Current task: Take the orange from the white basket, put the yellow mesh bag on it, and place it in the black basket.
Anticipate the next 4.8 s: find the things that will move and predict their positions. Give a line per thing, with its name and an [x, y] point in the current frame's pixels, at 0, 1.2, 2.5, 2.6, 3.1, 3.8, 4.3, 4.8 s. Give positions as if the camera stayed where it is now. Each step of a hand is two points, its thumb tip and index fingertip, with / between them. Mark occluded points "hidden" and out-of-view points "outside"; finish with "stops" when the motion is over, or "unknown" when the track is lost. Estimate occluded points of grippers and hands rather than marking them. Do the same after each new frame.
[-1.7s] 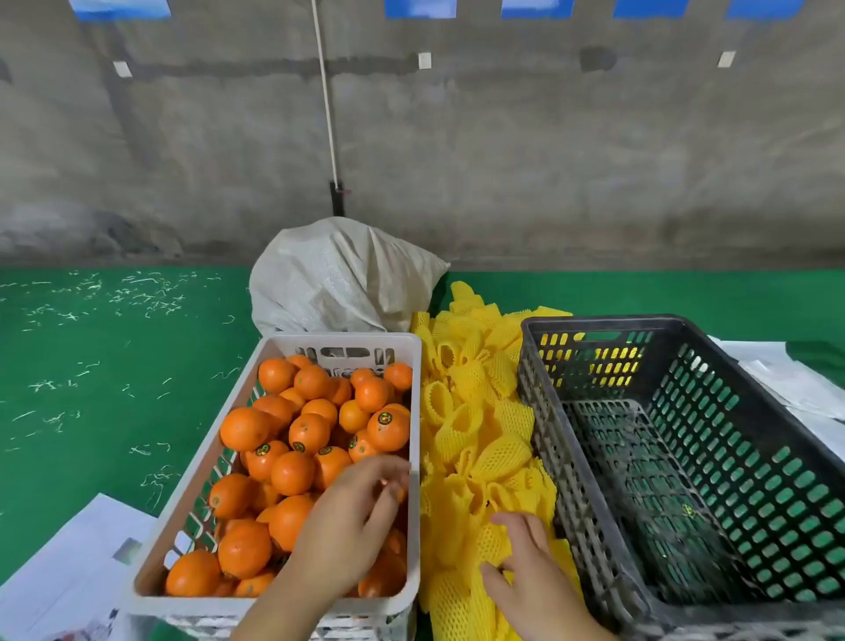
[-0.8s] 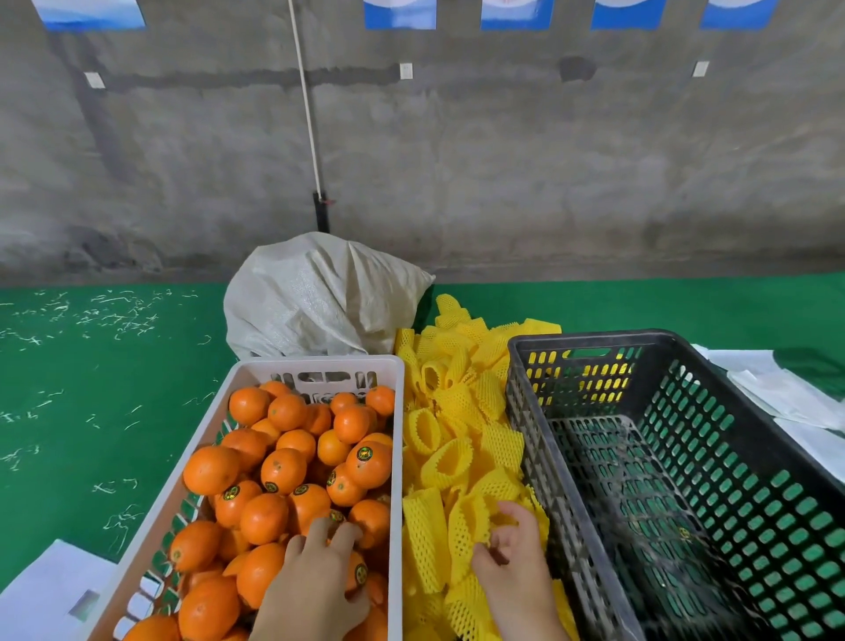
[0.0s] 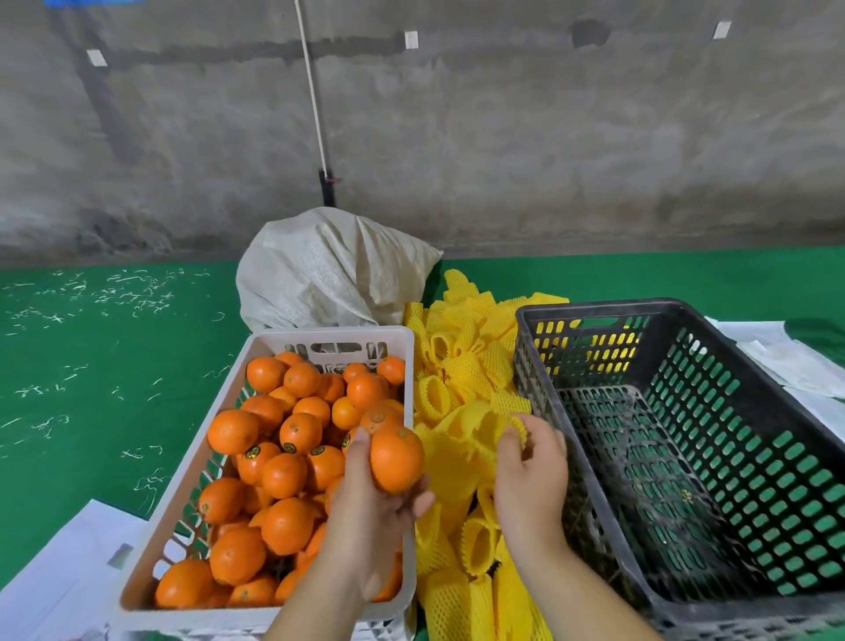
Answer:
orange: [396, 457] [407, 460] [525, 430] [576, 410] [591, 492] stops
yellow mesh sleeve: [473, 439] [432, 438] [523, 426] [576, 406] [591, 490] stops
orange: hidden hidden hidden hidden hidden [377, 477] [426, 525] [413, 510]
yellow mesh sleeve: hidden hidden hidden hidden [500, 466] [445, 480] [442, 461] [436, 455]
left hand: [373, 428]/[402, 444] [442, 466]/[401, 443] [489, 468]/[488, 436] [492, 474]/[494, 448] [398, 521]/[389, 499] [396, 484]/[384, 449] [430, 517]/[442, 485] [435, 523]/[414, 457]
right hand: [509, 426]/[508, 415] [456, 483]/[440, 454] [506, 426]/[547, 389] [543, 413]/[598, 375] [492, 500]/[494, 454] [469, 470]/[466, 455] [454, 475]/[456, 458] [453, 481]/[442, 472]

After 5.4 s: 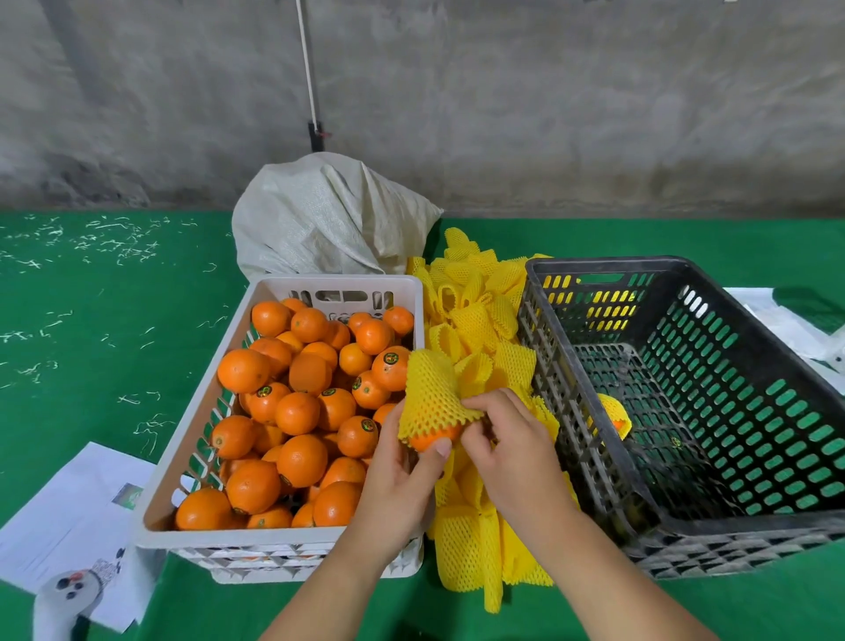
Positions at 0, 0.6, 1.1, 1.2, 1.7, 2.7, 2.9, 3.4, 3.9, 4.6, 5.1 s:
orange: [433, 423] [441, 418] [484, 417] [523, 398] [560, 399] [639, 401] stops
yellow mesh sleeve: [434, 397] [441, 415] [482, 414] [524, 393] [561, 395] [638, 401] stops
orange: hidden hidden hidden hidden hidden [439, 407] [430, 418] [461, 450] [442, 434] [432, 424] [435, 417]
yellow mesh sleeve: hidden hidden hidden hidden hidden [475, 432] [466, 447] [476, 403] [463, 396] [447, 403] [439, 413]
left hand: [443, 441]/[428, 398] [446, 442]/[420, 391] [447, 454]/[449, 414] [454, 452]/[464, 434] [390, 475]/[412, 441] [464, 425]/[434, 380] [453, 434]/[426, 389] [473, 461]/[476, 436] [460, 449]/[431, 392] [445, 432]/[424, 406] [442, 437]/[414, 402]
right hand: [475, 422]/[467, 403] [463, 468]/[464, 452] [466, 421]/[482, 389] [500, 401]/[531, 371] [567, 415]/[593, 360] [488, 398]/[482, 378] [466, 424]/[471, 396] [470, 408]/[471, 394] [479, 427]/[463, 408] [469, 445]/[450, 424] [473, 464]/[467, 443]

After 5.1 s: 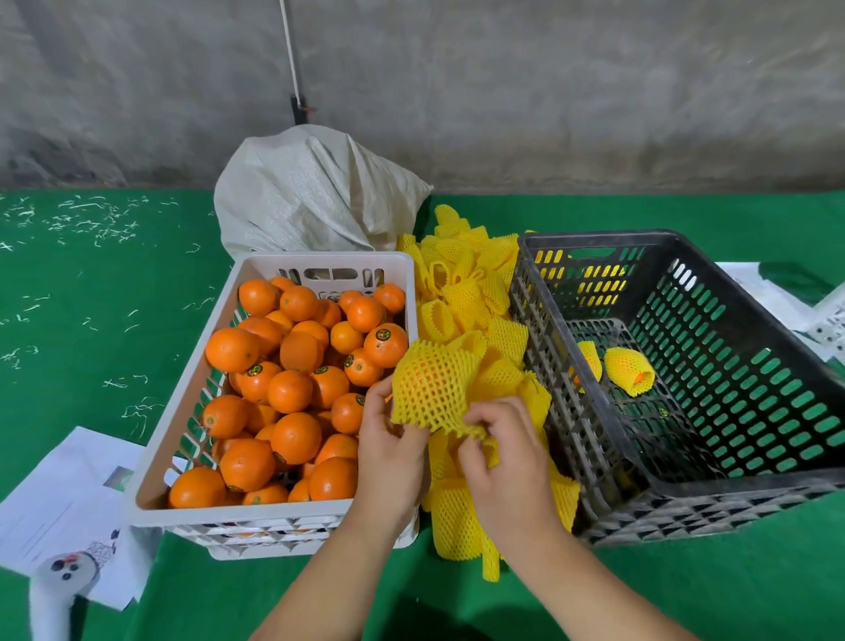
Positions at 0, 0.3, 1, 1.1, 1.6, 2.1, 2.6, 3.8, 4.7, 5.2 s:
orange: [430, 389] [456, 392] [472, 392] [471, 395] [509, 371] [629, 393] [655, 419] stops
yellow mesh sleeve: [434, 385] [456, 387] [471, 387] [472, 389] [509, 370] [629, 393] [655, 419] stops
orange: [385, 345] [385, 345] [385, 345] [385, 345] [385, 345] [387, 345] [389, 346] [454, 417] [443, 411] [473, 427]
yellow mesh sleeve: hidden hidden hidden hidden hidden hidden [482, 449] [465, 364] [452, 358] [477, 375]
left hand: [437, 411]/[408, 377] [469, 426]/[434, 372] [446, 429]/[434, 377] [443, 430]/[437, 378] [487, 426]/[476, 373] [417, 347]/[420, 323] [402, 368]/[372, 322] [463, 414]/[471, 398] [466, 427]/[426, 360] [502, 455]/[450, 365]
right hand: [468, 436]/[462, 414] [458, 404]/[471, 373] [469, 410]/[481, 371] [475, 410]/[491, 364] [516, 386]/[539, 337] [593, 391]/[653, 345] [489, 442]/[484, 415] [483, 392]/[473, 378] [476, 397]/[469, 371] [488, 388]/[481, 343]

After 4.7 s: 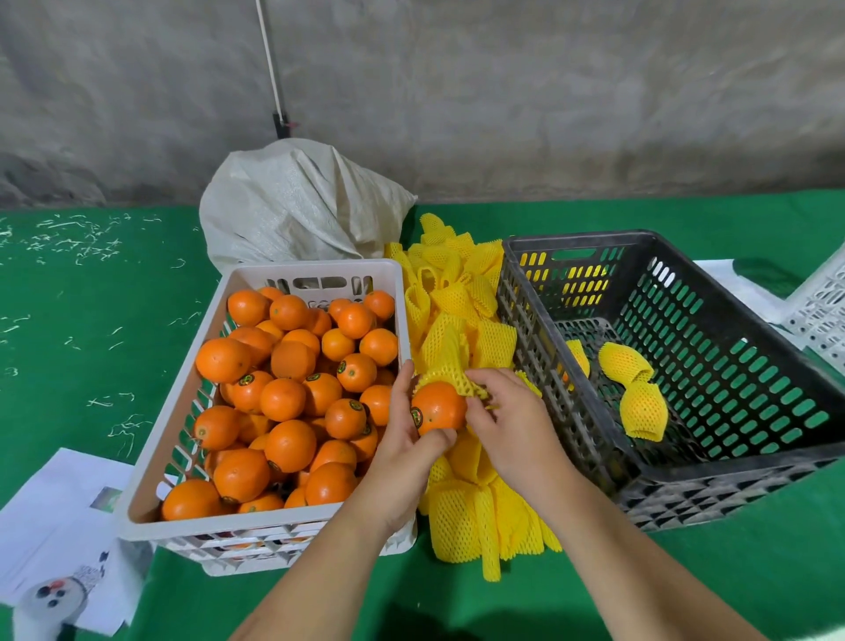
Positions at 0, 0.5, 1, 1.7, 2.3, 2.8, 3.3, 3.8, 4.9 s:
orange: [437, 408] [467, 422] [424, 404] [438, 396] [423, 383] [549, 363] hidden hidden [599, 401]
yellow mesh sleeve: [444, 357] [468, 372] [432, 371] [443, 376] [425, 378] [550, 359] hidden hidden [600, 400]
yellow mesh sleeve: hidden hidden hidden hidden hidden hidden hidden [548, 516] [471, 422]
left hand: [459, 424]/[418, 361] [496, 447]/[442, 364] [437, 396]/[416, 373] [457, 408]/[424, 371] [441, 405]/[406, 369] [467, 434]/[434, 385] [367, 476]/[391, 458] [381, 474]/[388, 451] [443, 405]/[430, 383]
right hand: [468, 394]/[460, 369] [480, 384]/[471, 340] [474, 416]/[460, 377] [489, 400]/[476, 381] [460, 422]/[453, 413] [513, 366]/[566, 338] [545, 398]/[561, 344] [562, 486]/[557, 476] [461, 389]/[439, 382]

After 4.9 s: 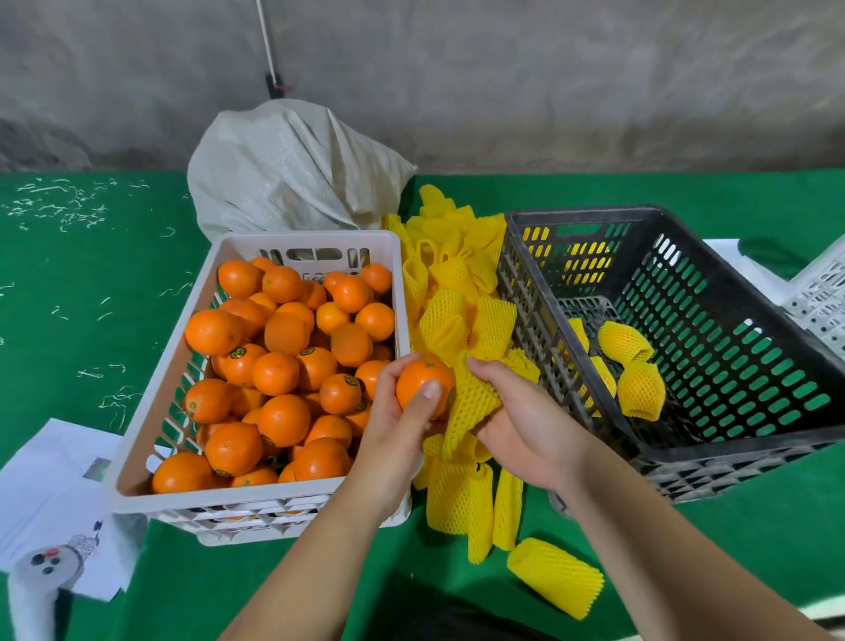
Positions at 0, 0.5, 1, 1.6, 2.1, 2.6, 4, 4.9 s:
orange: [425, 387] [421, 381] [431, 397] [423, 402] [419, 386] [419, 390] [442, 382] [441, 380]
yellow mesh sleeve: [470, 400] [453, 400] [445, 352] [437, 344] [443, 336] [406, 342] [444, 350] [444, 365]
left hand: [442, 383]/[428, 360] [435, 373]/[422, 357] [434, 386]/[439, 370] [447, 394]/[428, 364] [441, 404]/[412, 348] [427, 384]/[415, 357] [450, 399]/[419, 351] [445, 403]/[411, 371]
right hand: [461, 367]/[438, 359] [452, 402]/[453, 389] [448, 359]/[450, 345] [458, 384]/[440, 373] [466, 394]/[441, 368] [457, 358]/[437, 341] [486, 375]/[474, 356] [483, 393]/[469, 380]

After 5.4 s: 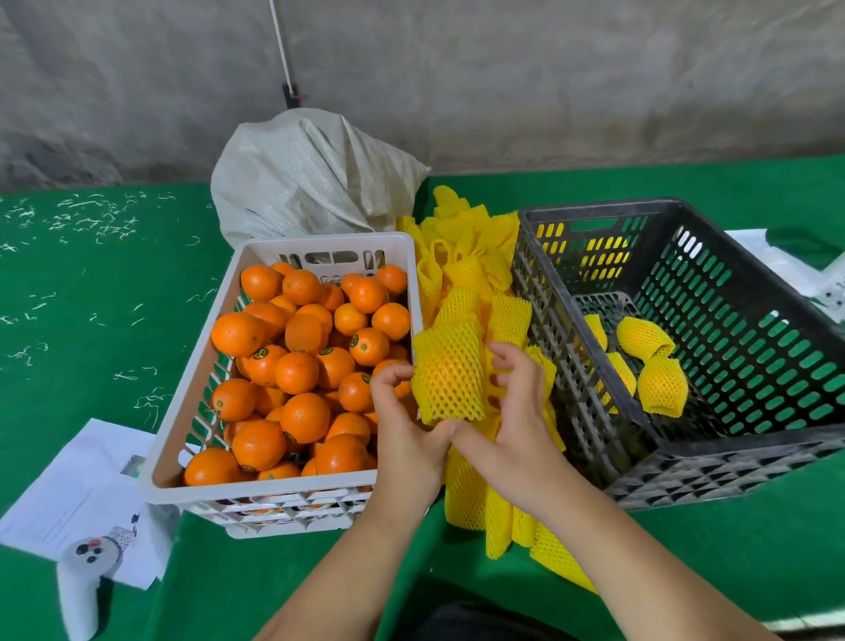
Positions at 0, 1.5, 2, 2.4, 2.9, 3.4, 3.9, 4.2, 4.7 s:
orange: hidden [357, 433] [395, 366] [409, 387] [426, 409] [400, 384] [403, 381] [424, 384] [410, 375]
yellow mesh sleeve: [560, 556] [556, 538] [548, 409] [455, 385] [451, 343] [437, 347] [417, 356] [427, 357] [420, 362]
yellow mesh sleeve: hidden hidden [476, 488] [457, 568] stops
left hand: [458, 415]/[420, 373] [354, 451]/[357, 445] [371, 347]/[372, 341] [379, 355]/[404, 355] [436, 394]/[437, 365] [427, 381]/[388, 344] [420, 381]/[394, 356] [447, 400]/[419, 348] [414, 379]/[406, 355]
right hand: [446, 421]/[473, 353] [569, 556]/[555, 499] [541, 397]/[548, 369] [463, 366]/[455, 354] [443, 354]/[455, 345] [440, 386]/[430, 362] [445, 405]/[434, 375] [473, 382]/[448, 352] [449, 417]/[450, 403]

